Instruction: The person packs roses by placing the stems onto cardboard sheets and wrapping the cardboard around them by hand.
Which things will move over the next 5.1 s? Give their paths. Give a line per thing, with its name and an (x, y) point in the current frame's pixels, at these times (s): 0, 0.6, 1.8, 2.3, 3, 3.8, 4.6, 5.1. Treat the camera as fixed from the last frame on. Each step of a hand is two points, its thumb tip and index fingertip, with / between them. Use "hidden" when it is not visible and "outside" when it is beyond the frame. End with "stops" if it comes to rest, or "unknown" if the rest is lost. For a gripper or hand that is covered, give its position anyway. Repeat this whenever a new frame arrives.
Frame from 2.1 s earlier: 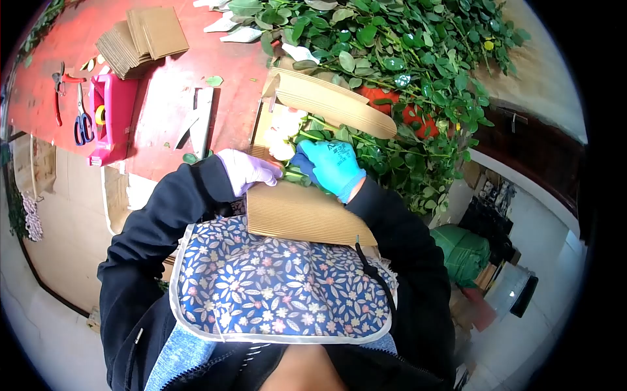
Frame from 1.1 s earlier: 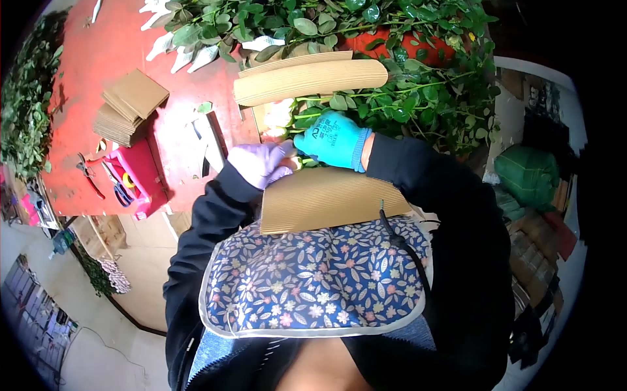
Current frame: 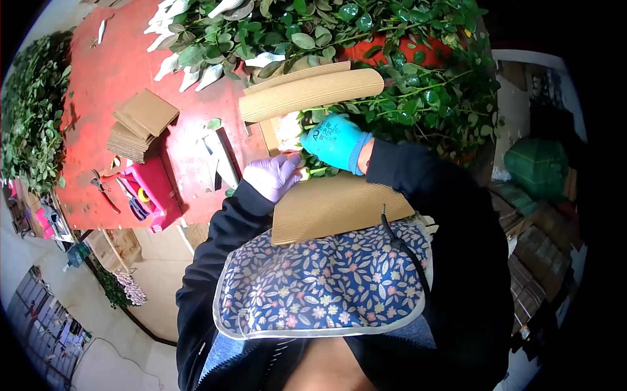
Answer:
left hand: (295, 178)/(297, 158) (294, 175)/(297, 156) (261, 162)/(265, 135) (259, 162)/(261, 136) (296, 171)/(295, 143) (298, 172)/(294, 143) (290, 151)/(290, 136) (242, 155)/(252, 148)
right hand: (315, 145)/(314, 141) (308, 136)/(317, 130) (320, 131)/(311, 124) (317, 130)/(310, 123) (312, 126)/(297, 106) (306, 118)/(309, 110) (309, 118)/(305, 106) (311, 128)/(291, 112)

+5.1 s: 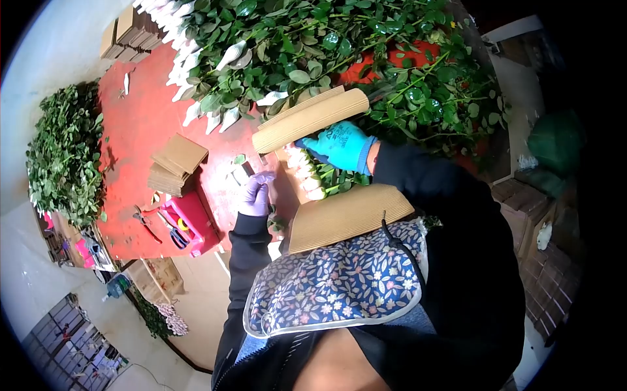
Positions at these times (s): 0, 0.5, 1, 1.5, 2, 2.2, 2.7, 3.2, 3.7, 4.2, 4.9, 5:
large corrugated cardboard sheet: (304, 105) (304, 105) (304, 105) (304, 105) (304, 105) (304, 105) (304, 105) (298, 100) (274, 104) (323, 172) (320, 166) (318, 165)
left hand: (264, 185)/(272, 177) (297, 186)/(302, 168) (307, 193)/(314, 177) (307, 190)/(307, 170) (307, 193)/(306, 172) (304, 191)/(304, 173) (309, 186)/(301, 156) (307, 177)/(298, 151) (305, 175)/(295, 148) (299, 178)/(295, 155) (302, 213)/(305, 202) (300, 214)/(305, 204)
right hand: (319, 153)/(300, 141) (322, 154)/(310, 143) (325, 152)/(326, 149) (325, 154)/(324, 149) (315, 155)/(302, 138) (315, 155)/(304, 137) (306, 135)/(288, 121) (331, 84)/(328, 81) (356, 29)/(346, 39) (296, 167)/(284, 153) (327, 181)/(302, 161) (329, 179)/(302, 160)

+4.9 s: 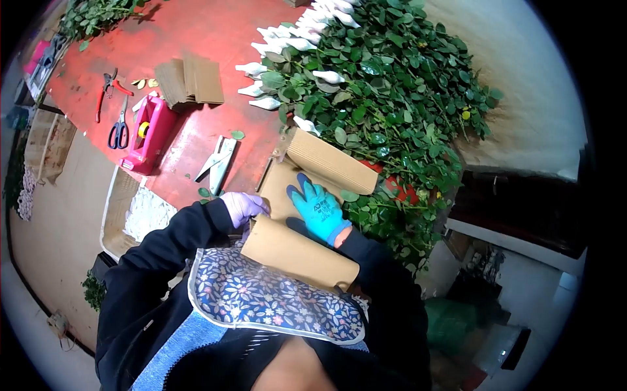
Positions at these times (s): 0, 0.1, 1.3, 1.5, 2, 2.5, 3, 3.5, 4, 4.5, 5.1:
large corrugated cardboard sheet: (304, 203) (302, 201) (309, 218) (312, 216) (306, 211) (309, 214) (308, 214) (307, 213) (304, 219) (306, 215) (305, 210)
small cardboard divider: hidden hidden (293, 198) (294, 196) (282, 195) (285, 196) (281, 195) (281, 194) (276, 199) (280, 196) (282, 193)
left hand: (256, 223)/(266, 217) (252, 222)/(263, 218) (278, 201)/(282, 191) (283, 197)/(279, 191) (277, 220)/(267, 203) (269, 220)/(266, 207) (269, 212)/(265, 201) (266, 210)/(263, 201) (250, 205)/(257, 203) (268, 196)/(267, 192) (280, 203)/(290, 166)
right hand: (294, 217)/(292, 188) (296, 216)/(292, 188) (303, 219)/(299, 194) (309, 225)/(307, 207) (291, 219)/(287, 183) (291, 218)/(290, 183) (287, 216)/(288, 183) (284, 217)/(287, 183) (285, 217)/(288, 184) (288, 217)/(292, 184) (292, 215)/(299, 183)

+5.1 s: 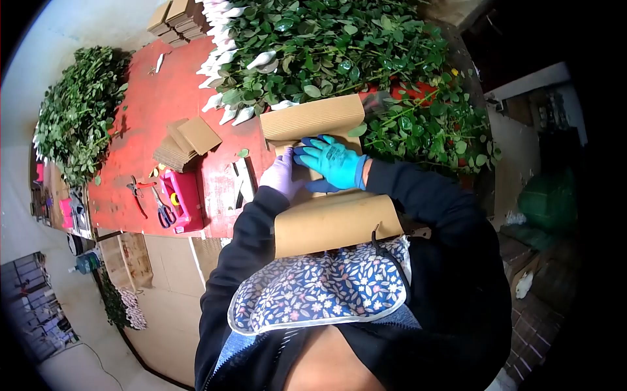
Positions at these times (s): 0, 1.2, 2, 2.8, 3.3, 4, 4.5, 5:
small cardboard divider: (297, 172) (314, 177) (309, 172) (299, 161) stops
rose with white bud sleeve: (284, 105) (284, 105) (284, 105) (283, 104) (300, 115) (309, 193) (303, 192) (303, 192)
left hand: (303, 181)/(289, 147) (310, 193)/(294, 156) (301, 185)/(287, 152) (302, 182)/(296, 151) (298, 180)/(298, 154) (296, 181)/(297, 151) (305, 195)/(296, 154) (307, 196)/(298, 155)
right hand: (313, 184)/(300, 155) (328, 175)/(330, 165) (241, 235)/(260, 213) (347, 82)/(338, 77) (392, 123)/(377, 110) (374, 180)/(370, 176) (365, 146)/(363, 140) (332, 32)/(328, 29)

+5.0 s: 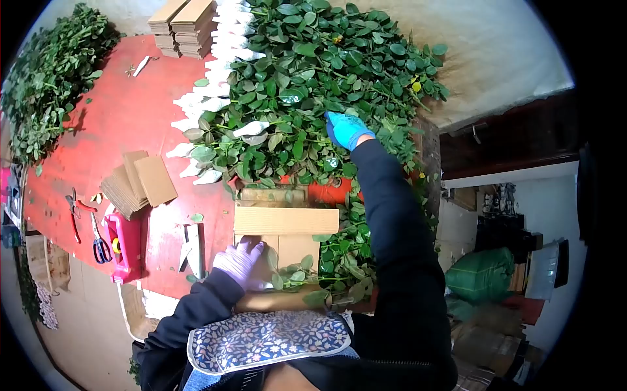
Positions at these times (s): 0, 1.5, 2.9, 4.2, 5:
bunch of white-sleeved roses: (277, 154) (260, 145) (261, 168) (255, 155) (252, 57)
right hand: (333, 122)/(329, 115) (269, 145)/(264, 120) (278, 199)/(265, 171) (276, 156)/(260, 144) (353, 59)/(310, 8)

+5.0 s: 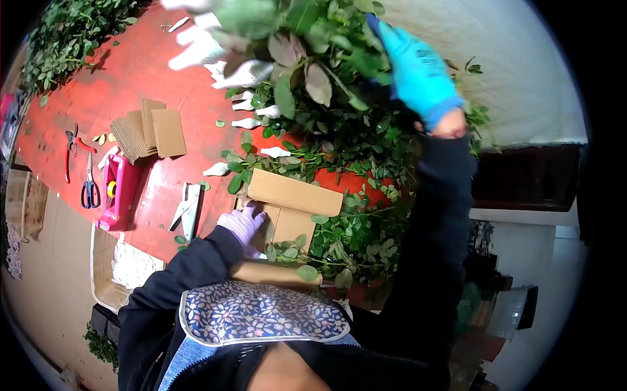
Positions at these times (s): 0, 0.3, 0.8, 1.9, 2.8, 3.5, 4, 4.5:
bunch of white-sleeved roses: (309, 44) (313, 100) (304, 132) stops
pair of white-sleeved roses: hidden (311, 90) (315, 91) (286, 140) (289, 232) (290, 237) (299, 242) (299, 241)
left hand: (254, 255)/(262, 213) (255, 255)/(261, 213) (253, 256)/(260, 214) (256, 246)/(246, 239) (252, 248)/(266, 219) (254, 240)/(270, 230) (258, 245)/(270, 226) (263, 247)/(271, 225)
right hand: (388, 69)/(371, 23) (343, 115)/(348, 89) (344, 108)/(346, 97) (373, 183)/(377, 165) (335, 239)/(337, 232) (336, 236)/(334, 233) (358, 232)/(357, 221) (327, 116)/(325, 98)

